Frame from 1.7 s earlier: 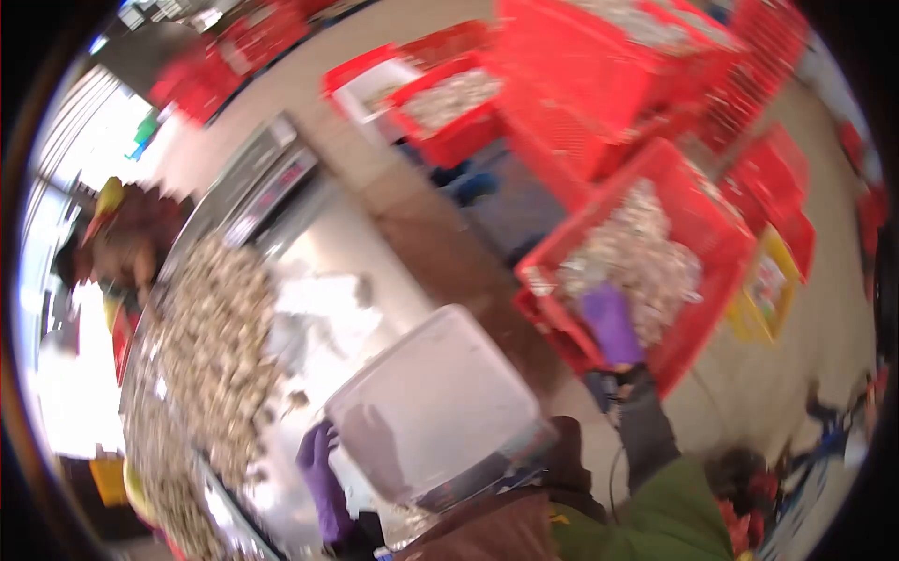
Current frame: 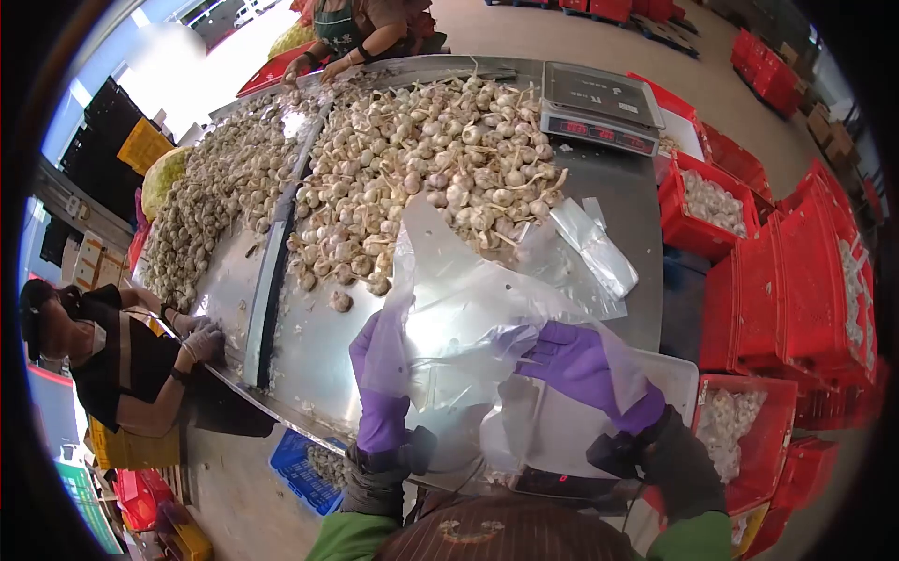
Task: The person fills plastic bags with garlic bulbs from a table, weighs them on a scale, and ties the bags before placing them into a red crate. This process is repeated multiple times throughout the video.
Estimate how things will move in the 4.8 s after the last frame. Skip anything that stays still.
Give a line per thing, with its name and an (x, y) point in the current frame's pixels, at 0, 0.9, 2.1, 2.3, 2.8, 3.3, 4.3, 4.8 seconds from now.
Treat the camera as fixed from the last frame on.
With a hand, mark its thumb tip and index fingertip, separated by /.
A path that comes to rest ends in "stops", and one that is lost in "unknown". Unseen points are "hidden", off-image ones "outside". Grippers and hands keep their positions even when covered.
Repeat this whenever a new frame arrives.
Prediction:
clear plastic garlic bag: (461, 325) (471, 342) (470, 372) (491, 398) (348, 308) (339, 342) (351, 387) (357, 405)
left hand: (396, 315)/(410, 307) (376, 262)/(363, 227) (391, 321)/(381, 290) (411, 363)/(421, 341) (257, 324)/(256, 311) (284, 344)/(280, 334) unknown
right hand: (555, 362)/(523, 341) (496, 350)/(492, 354) (534, 413)/(577, 392) (467, 391)/(489, 364) (439, 344)/(443, 340) (402, 322)/(417, 296) unknown

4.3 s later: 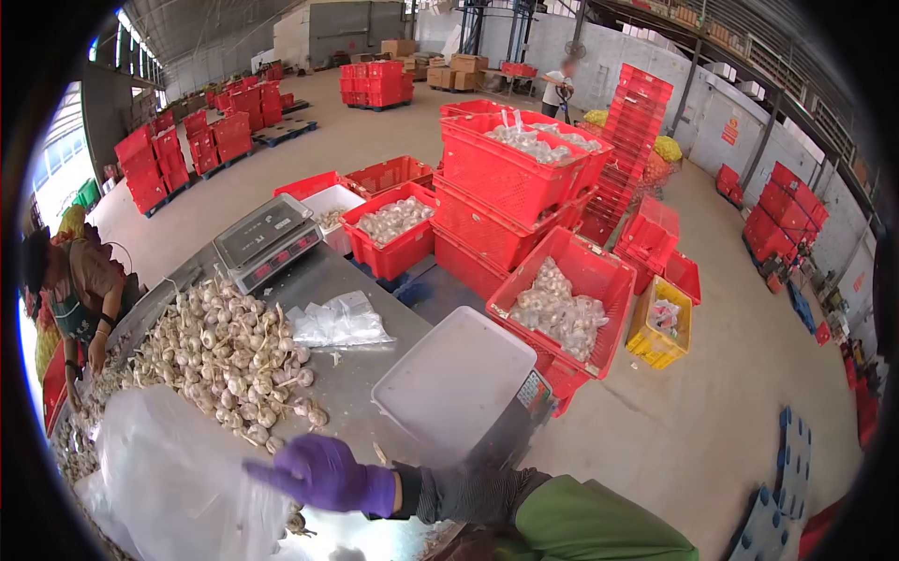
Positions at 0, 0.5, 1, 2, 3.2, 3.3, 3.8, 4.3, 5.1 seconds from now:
clear plastic garlic bag: (315, 550) (336, 559) (259, 482) (291, 459) (479, 354) (477, 353) (477, 346) (467, 360) (469, 354)

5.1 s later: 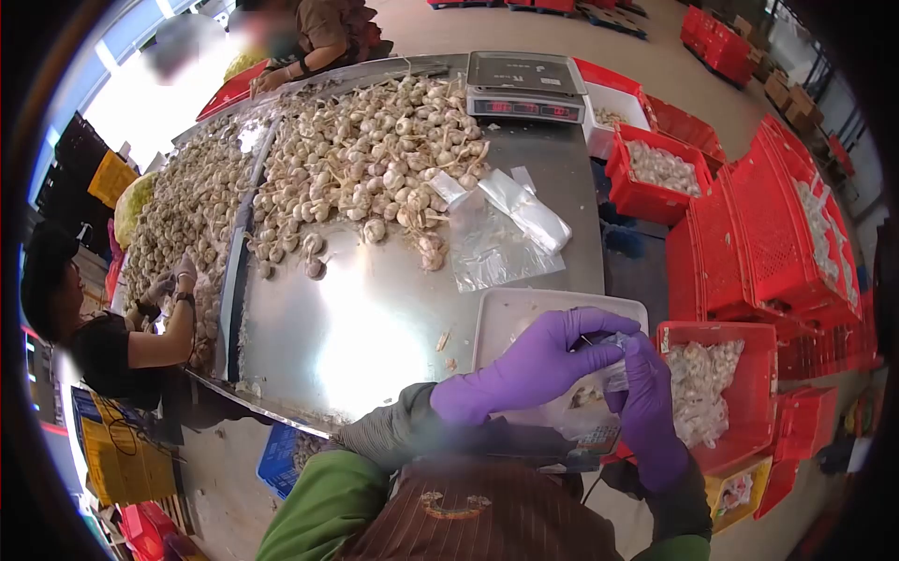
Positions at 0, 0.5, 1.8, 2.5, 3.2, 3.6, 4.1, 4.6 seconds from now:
clear plastic garlic bag: (579, 376) (559, 363) (610, 376) (548, 355) (705, 380) (687, 380) stops
clear plastic garlic bag: (494, 247) (494, 247) (494, 247) (494, 247) (494, 247) (494, 247) (486, 233) (468, 232)
left hand: (610, 362)/(629, 335) (633, 335)/(629, 357) (588, 329)/(599, 333) (531, 321)/(528, 301) (650, 368)/(647, 359) (497, 233)/(494, 233) (489, 228)/(488, 226) (401, 217)/(410, 223)
right hand: (631, 352)/(614, 347) (641, 347)/(649, 324) (582, 376)/(585, 364) (601, 343)/(586, 329) (705, 402)/(708, 393) (720, 326)/(711, 323) (527, 229)/(527, 208) (488, 280)/(475, 274)

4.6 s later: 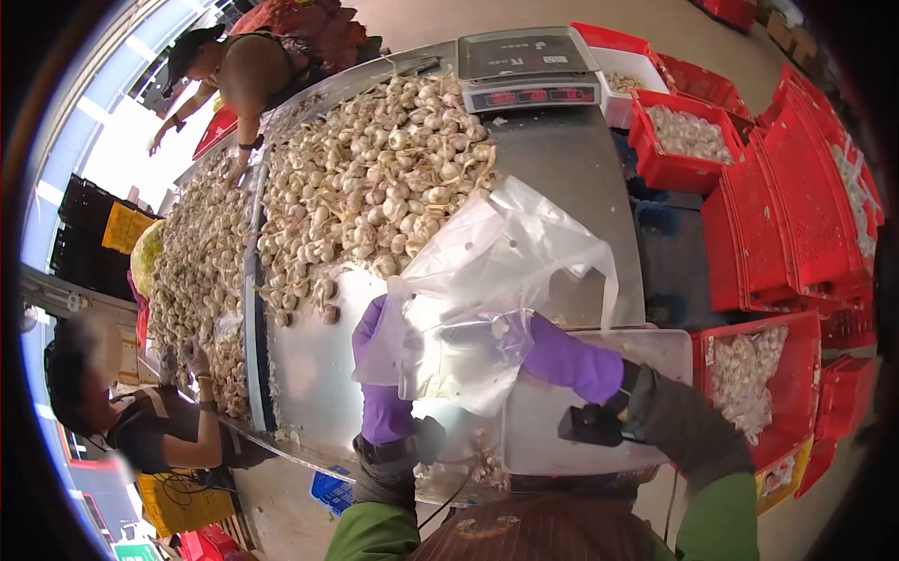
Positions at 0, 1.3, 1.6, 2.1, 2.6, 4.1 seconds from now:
clear plastic garlic bag: (478, 295) (573, 364) (588, 372) (563, 382) (541, 396) (345, 440)
left hand: (391, 301)/(405, 301) (412, 237)/(392, 205) (507, 193)/(497, 161) (419, 303)/(399, 268) (422, 354)/(410, 315) (300, 433)/(300, 415)
right hand: (508, 345)/(494, 333) (661, 337)/(646, 344) (673, 361)/(666, 360) (631, 395)/(646, 369) (607, 441)/(605, 419) (390, 447)/(392, 414)

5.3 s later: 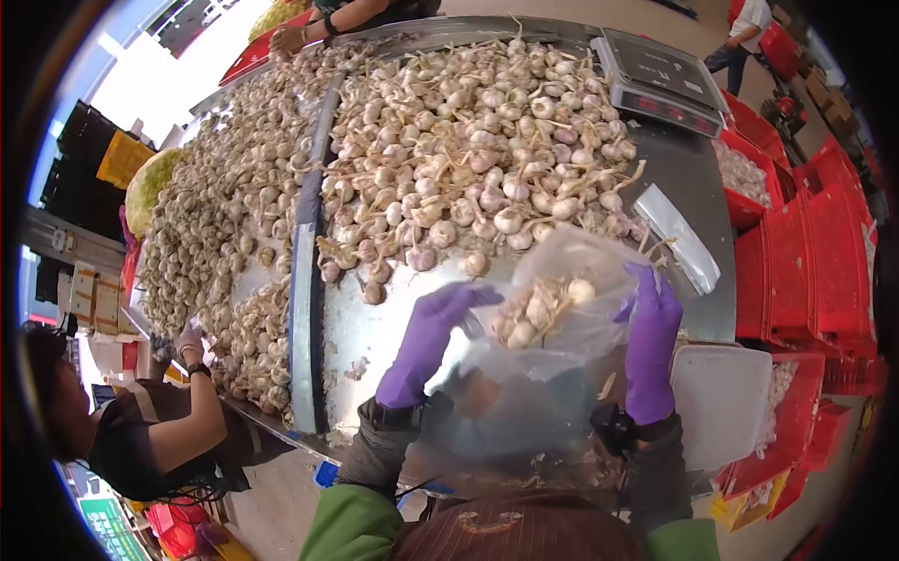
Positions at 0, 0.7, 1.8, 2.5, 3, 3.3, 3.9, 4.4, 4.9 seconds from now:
clear plastic garlic bag: (548, 306) (558, 360) (576, 380) (581, 385) (570, 383) (559, 380) (721, 413) (725, 391) (730, 387)
left hand: (469, 294)/(487, 292) (379, 253)/(365, 230) (533, 270)/(544, 238) (594, 381)/(568, 346) (565, 385)/(557, 381) (499, 361)/(502, 366) (710, 399)/(709, 404) (724, 480)/(737, 467) (766, 438)/(774, 410)
right hand: (641, 273)/(626, 267) (632, 352)/(611, 352) (671, 393)/(661, 386) (667, 393)/(663, 382) (653, 406)/(654, 390) (666, 401)/(659, 393) (828, 421)/(817, 410) (806, 427)/(795, 419) (797, 421)/(785, 416)

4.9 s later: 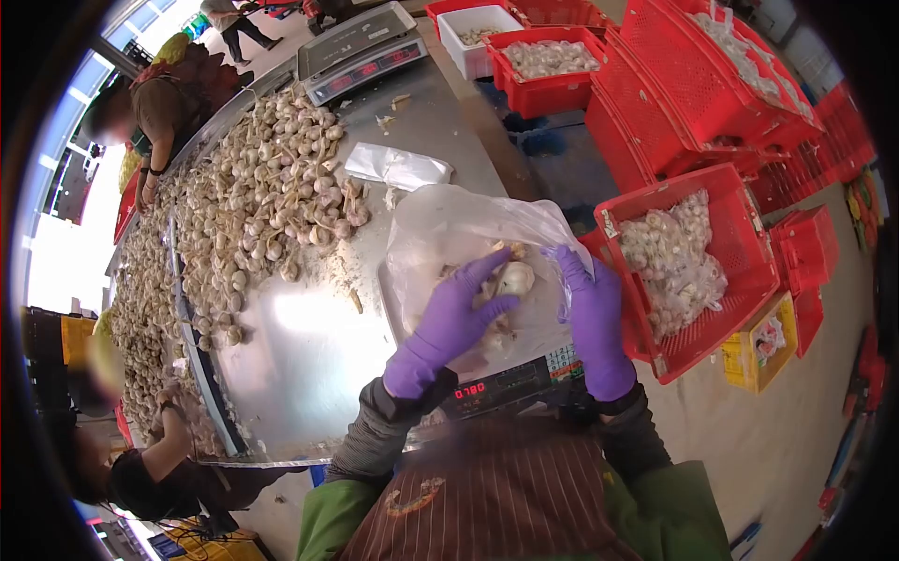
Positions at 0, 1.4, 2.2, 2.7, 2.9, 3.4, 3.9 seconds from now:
clear plastic garlic bag: (478, 266) (485, 295) (467, 280) (486, 286) stops
white garlic bulb: hidden hidden (486, 292) (241, 484) (319, 498) hidden hidden
left hand: (515, 303)/(506, 262) (308, 260)/(294, 255) (466, 312)/(476, 265) (213, 479)/(220, 466) (315, 532)/(318, 533) (232, 447)/(232, 440) (349, 212)/(330, 194)
right hand: (563, 254)/(547, 258) (562, 244)/(551, 244) (507, 236)/(495, 241) (647, 239)/(617, 174) (657, 175)/(645, 132) (706, 205)/(693, 162) (773, 297)/(771, 270)

